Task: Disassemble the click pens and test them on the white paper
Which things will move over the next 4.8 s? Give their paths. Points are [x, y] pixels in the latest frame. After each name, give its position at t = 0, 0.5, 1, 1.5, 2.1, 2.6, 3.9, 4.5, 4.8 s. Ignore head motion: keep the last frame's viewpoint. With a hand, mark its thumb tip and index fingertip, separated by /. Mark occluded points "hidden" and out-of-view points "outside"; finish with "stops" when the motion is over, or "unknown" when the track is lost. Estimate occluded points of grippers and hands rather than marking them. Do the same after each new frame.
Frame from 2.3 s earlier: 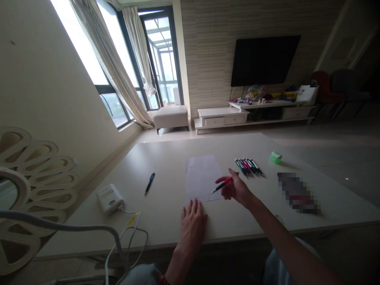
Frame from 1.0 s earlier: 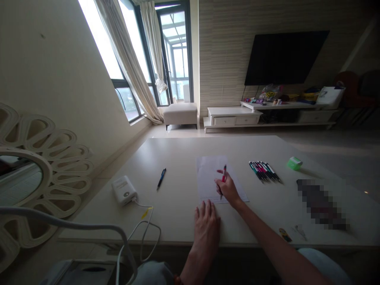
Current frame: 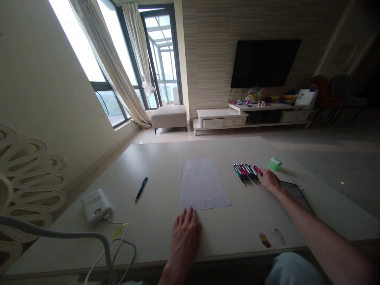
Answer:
blue click pen (barrel): [141, 189] [141, 189] [141, 189] [142, 188] [208, 196] [204, 208] [201, 211] [200, 210] [200, 208]
left hand: [196, 223]/[196, 211] [189, 215]/[190, 206] [142, 199]/[136, 193] [139, 198]/[139, 198] [208, 217]/[209, 218] [196, 215]/[201, 209] [198, 216]/[200, 215] [201, 213]/[204, 216] [197, 213]/[199, 210]
right hand: [259, 173]/[258, 172] [252, 200]/[252, 200] [283, 195]/[303, 190] [283, 192]/[300, 186] [203, 204]/[199, 205] [212, 202]/[212, 218] [206, 207]/[209, 223] [205, 205]/[210, 221] [205, 205]/[206, 211]

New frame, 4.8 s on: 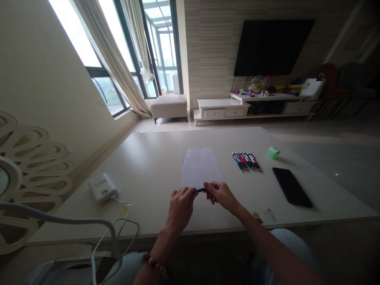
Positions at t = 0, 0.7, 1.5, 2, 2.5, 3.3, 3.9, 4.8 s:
blue click pen (barrel): [199, 191] [200, 191] [204, 191] [206, 186] [205, 187] [205, 188] [207, 193] [201, 198]
black pen grip section with silver tip: hidden hidden [212, 182] [212, 181] [210, 178] [209, 178] [214, 176] [217, 193]
left hand: [196, 194]/[198, 192] [197, 195]/[199, 194] [204, 196]/[206, 198] [207, 189]/[209, 186] [207, 188]/[210, 192] [207, 189]/[210, 190] [210, 190]/[213, 196] [204, 194]/[206, 200]
right hand: [204, 187]/[205, 193] [205, 189]/[206, 189] [212, 183]/[211, 177] [212, 178]/[211, 178] [211, 178]/[209, 174] [210, 181]/[207, 173] [215, 176]/[214, 168] [213, 185]/[211, 185]

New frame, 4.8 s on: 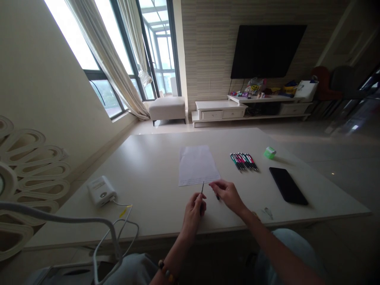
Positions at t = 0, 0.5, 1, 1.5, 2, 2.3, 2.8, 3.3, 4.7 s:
blue click pen (barrel): [200, 198] [202, 198] [202, 198] [202, 197] [202, 197] [202, 196] [192, 187] [197, 196] [201, 196]
thin pen ink refill: [202, 188] [206, 187] [200, 185] [210, 179] [231, 169] [233, 170] [209, 187] [209, 196] [209, 196]
left hand: [203, 194]/[205, 200] [205, 195]/[207, 202] [200, 193]/[202, 199] [202, 194]/[206, 200] [204, 198]/[206, 199] [206, 196]/[207, 195] [197, 188]/[196, 184] [199, 192]/[197, 191] [193, 198]/[192, 201]
right hand: [212, 186]/[210, 186] [215, 177]/[213, 180] [212, 188]/[212, 191] [210, 179]/[210, 181] [232, 168]/[231, 169] [233, 168]/[232, 169] [210, 191]/[209, 189] [215, 186]/[214, 185] [224, 194]/[223, 195]

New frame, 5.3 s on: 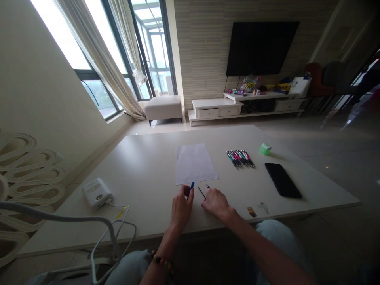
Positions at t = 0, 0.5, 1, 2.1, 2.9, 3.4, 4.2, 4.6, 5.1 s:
blue click pen (barrel): [191, 188] [199, 193] [201, 193] [191, 191] [195, 196] [197, 196] [194, 195] [196, 195] [197, 196]
black pen grip section with silver tip: [208, 188] [208, 188] [208, 188] [208, 188] [208, 188] [208, 188] [214, 173] [212, 175] [211, 175]
thin pen ink refill: [202, 193] [211, 174] [209, 180] [194, 180] [201, 188] [201, 189] [199, 185] [202, 186] [202, 186]
left hand: [193, 190]/[192, 193] [201, 197]/[201, 195] [202, 196]/[203, 195] [193, 190]/[196, 192] [199, 194]/[201, 200] [200, 195]/[202, 199] [199, 193]/[200, 195] [200, 193]/[202, 198] [200, 194]/[202, 198]
right hand: [207, 201]/[207, 200] [207, 181]/[207, 183] [206, 186]/[206, 186] [209, 193]/[205, 188] [210, 179]/[212, 177] [203, 187]/[206, 184] [219, 171]/[217, 170] [216, 174]/[215, 173] [216, 174]/[215, 173]

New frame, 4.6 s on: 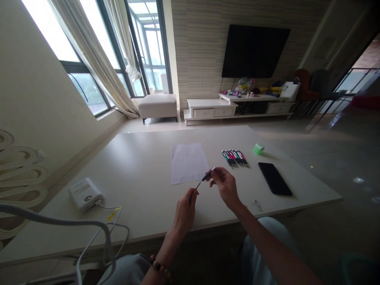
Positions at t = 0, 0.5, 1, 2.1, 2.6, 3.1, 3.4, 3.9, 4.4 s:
black pen grip section with silver tip: [208, 174] [208, 174] [197, 188] [205, 192] [205, 191] [204, 192] [204, 191] [205, 190] [183, 179]
left hand: [196, 193]/[198, 197] [197, 193]/[199, 198] [196, 194]/[196, 188] [198, 197]/[198, 194] [197, 197]/[198, 195] [198, 199]/[199, 196] [198, 198]/[198, 196] [200, 196]/[201, 198] [187, 184]/[190, 187]
right hand: [213, 173]/[211, 172] [213, 173]/[211, 172] [200, 187]/[200, 186] [206, 184]/[212, 200] [206, 185]/[213, 200] [205, 186]/[212, 202] [205, 185]/[211, 199] [203, 184]/[209, 195] [206, 188]/[204, 191]

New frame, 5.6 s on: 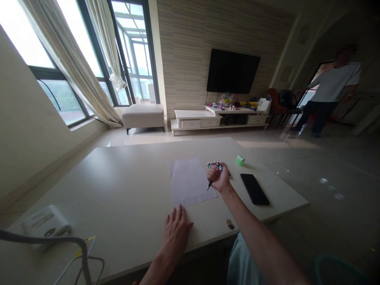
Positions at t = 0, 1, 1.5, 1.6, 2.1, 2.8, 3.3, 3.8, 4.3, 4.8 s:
blue click pen (barrel): [213, 177] [192, 193] [192, 193] [192, 192] [203, 180] [230, 167] [229, 168] [229, 168] [226, 166] hidden
black pen grip section with silver tip: [210, 185] [184, 198] [183, 200] [183, 200] [206, 196] hidden hidden hidden hidden hidden
left hand: [187, 222]/[184, 208] [199, 235]/[189, 212] unknown
right hand: [220, 163]/[220, 172] [184, 194]/[182, 198] [182, 196]/[182, 201] [183, 196]/[183, 201] [197, 184]/[201, 169] [231, 170]/[231, 166] [231, 174]/[228, 171] [196, 239]/[198, 239] [213, 175]/[225, 164] [217, 171]/[225, 166]

